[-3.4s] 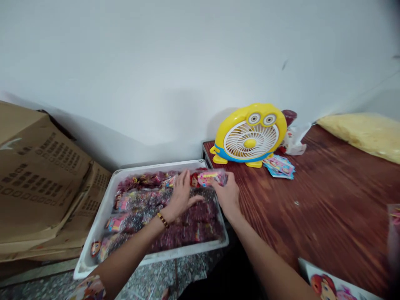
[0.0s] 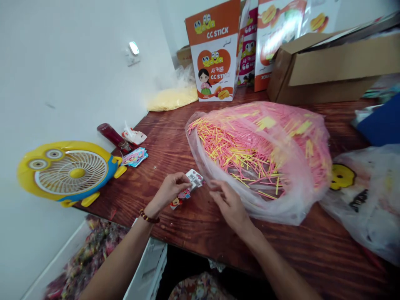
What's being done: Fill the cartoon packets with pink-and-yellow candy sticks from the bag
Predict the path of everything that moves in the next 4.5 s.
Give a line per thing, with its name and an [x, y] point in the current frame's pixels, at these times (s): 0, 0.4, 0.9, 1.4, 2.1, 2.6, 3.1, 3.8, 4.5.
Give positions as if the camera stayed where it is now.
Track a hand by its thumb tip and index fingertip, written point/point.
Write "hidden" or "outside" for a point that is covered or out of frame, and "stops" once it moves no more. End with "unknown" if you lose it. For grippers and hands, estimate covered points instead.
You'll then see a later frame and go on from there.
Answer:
clear cartoon packet: [186, 188] [198, 204] [215, 213] [223, 216] [229, 218] [230, 216] [222, 217] [217, 205] [221, 201]
bunch of pink and yellow candy sticks: hidden hidden hidden hidden hidden hidden hidden [249, 143] [248, 163]
left hand: [192, 184]/[188, 186] [206, 192]/[202, 196] [223, 200]/[218, 205] [230, 199]/[223, 208] [237, 200]/[233, 209] [235, 200]/[232, 210] [225, 200]/[224, 209] [217, 196]/[218, 202] [221, 190]/[222, 197]
right hand: [210, 194]/[206, 187] [210, 188]/[209, 191] [227, 193]/[227, 198] [233, 194]/[234, 197] [239, 192]/[250, 203] [247, 153]/[246, 157] [244, 145]/[243, 144] [245, 144]/[245, 148] [245, 161]/[243, 158]

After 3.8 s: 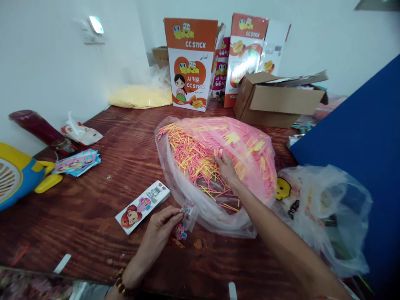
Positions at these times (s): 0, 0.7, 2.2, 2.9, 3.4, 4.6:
clear cartoon packet: [183, 226] [188, 220] [194, 217] [187, 206] [182, 210] [183, 205]
bunch of pink and yellow candy sticks: [218, 155] [216, 178] [211, 187] [190, 197] [185, 203] hidden
left hand: [183, 215]/[184, 221] [189, 208]/[189, 215] [195, 205]/[198, 206] [189, 196]/[193, 198] [187, 206]/[185, 206] [179, 217]/[183, 203]
right hand: [214, 156]/[214, 160] [214, 176]/[213, 172] [205, 190]/[199, 186] [200, 198]/[202, 200] [193, 191]/[195, 194] [191, 190]/[193, 191]

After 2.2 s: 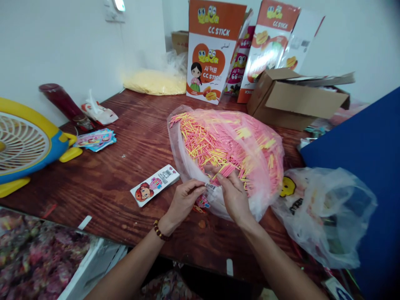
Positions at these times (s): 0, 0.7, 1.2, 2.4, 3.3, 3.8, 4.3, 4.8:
clear cartoon packet: [203, 198] [199, 187] [193, 191] [191, 189] [181, 195] stops
bunch of pink and yellow candy sticks: [224, 172] [203, 180] [196, 185] hidden hidden hidden hidden hidden
left hand: [206, 188]/[207, 190] [201, 179]/[204, 181] [198, 188]/[195, 188] [187, 199]/[192, 187] [160, 176]/[159, 170] stops
right hand: [218, 174]/[212, 171] [212, 181]/[214, 184] [205, 175]/[206, 179] [200, 177]/[201, 178] [223, 154]/[221, 154] [224, 155]/[221, 155] [225, 155]/[222, 155] [219, 165]/[219, 165]

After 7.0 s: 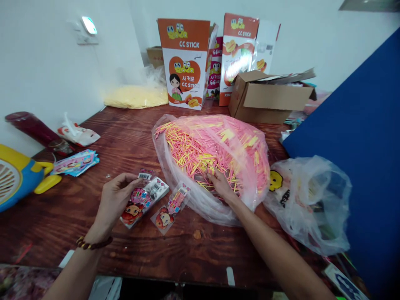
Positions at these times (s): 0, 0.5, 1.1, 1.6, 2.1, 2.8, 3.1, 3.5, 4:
clear cartoon packet: [137, 201] [145, 201] [169, 211] [177, 211] [184, 215] [188, 208] [187, 205] [185, 208] [172, 205]
bunch of pink and yellow candy sticks: [211, 169] [214, 171] [200, 172] [200, 175] [204, 180] [198, 182] [193, 191] [188, 200] [175, 197]
left hand: [144, 179]/[141, 181] [150, 181]/[151, 181] [178, 192]/[173, 196] [183, 201]/[181, 209] [186, 199]/[185, 207] [190, 195]/[191, 197] [191, 194]/[191, 196] [185, 194]/[188, 195] [174, 192]/[179, 192]
right hand: [207, 174]/[205, 174] [211, 169]/[209, 167] [195, 178]/[194, 181] [194, 181]/[195, 185] [201, 176]/[197, 175] [194, 187]/[188, 172] [197, 190]/[190, 169] [197, 189]/[196, 189] [188, 188]/[191, 192]

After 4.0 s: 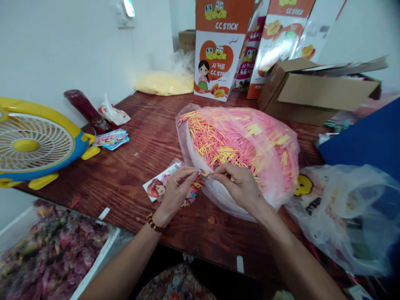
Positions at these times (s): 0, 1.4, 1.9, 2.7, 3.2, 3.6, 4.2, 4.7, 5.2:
clear cartoon packet: [196, 186] [189, 195] stops
clear cartoon packet: [161, 182] [173, 175] [173, 174] [161, 178] [166, 180] [169, 182] [171, 184] [170, 186] [163, 184]
bunch of pink and yellow candy sticks: hidden hidden hidden [243, 147] [239, 159] [239, 161] [239, 163] [239, 165] [231, 167]
left hand: [199, 174]/[204, 176] [169, 169]/[167, 165] [171, 169]/[170, 167] [166, 162]/[163, 163] [172, 165]/[169, 164] [175, 168]/[172, 168] [177, 170]/[173, 171] [176, 172]/[174, 170] [170, 166]/[166, 166]
right hand: [213, 173]/[215, 178] [237, 157]/[235, 154] [234, 152]/[233, 151] [237, 151]/[235, 155] [236, 157]/[235, 162] [235, 163]/[230, 163] [235, 174]/[230, 172] [236, 164]/[235, 167] [229, 167]/[226, 166]

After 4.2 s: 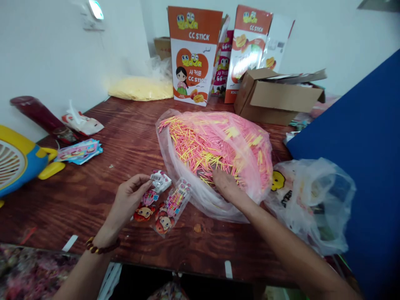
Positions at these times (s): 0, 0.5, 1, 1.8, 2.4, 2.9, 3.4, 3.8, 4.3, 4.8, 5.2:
clear cartoon packet: [149, 199] [148, 201] [139, 200] [175, 215] [183, 206] [184, 204] [181, 207] [180, 201] [175, 205] [180, 200] [180, 201]
bunch of pink and yellow candy sticks: [220, 167] [220, 170] [213, 172] [191, 185] [213, 180] [202, 187] [183, 206] [182, 198] [177, 202] [182, 196] [181, 195]
left hand: [155, 182]/[152, 183] [154, 185]/[153, 183] [147, 179]/[143, 179] [183, 196]/[179, 203] [184, 203]/[185, 210] [185, 200]/[187, 206] [187, 195]/[188, 197] [183, 192]/[185, 192] [179, 190]/[184, 189] [185, 202]/[185, 198] [184, 199]/[183, 201]
right hand: [217, 179]/[213, 177] [217, 169]/[217, 171] [210, 172]/[208, 172] [189, 188]/[192, 194] [210, 175]/[207, 175] [197, 185]/[192, 187] [190, 191]/[181, 181] [194, 191]/[189, 186] [190, 189]/[191, 193] [189, 183]/[193, 187] [184, 190]/[192, 190]

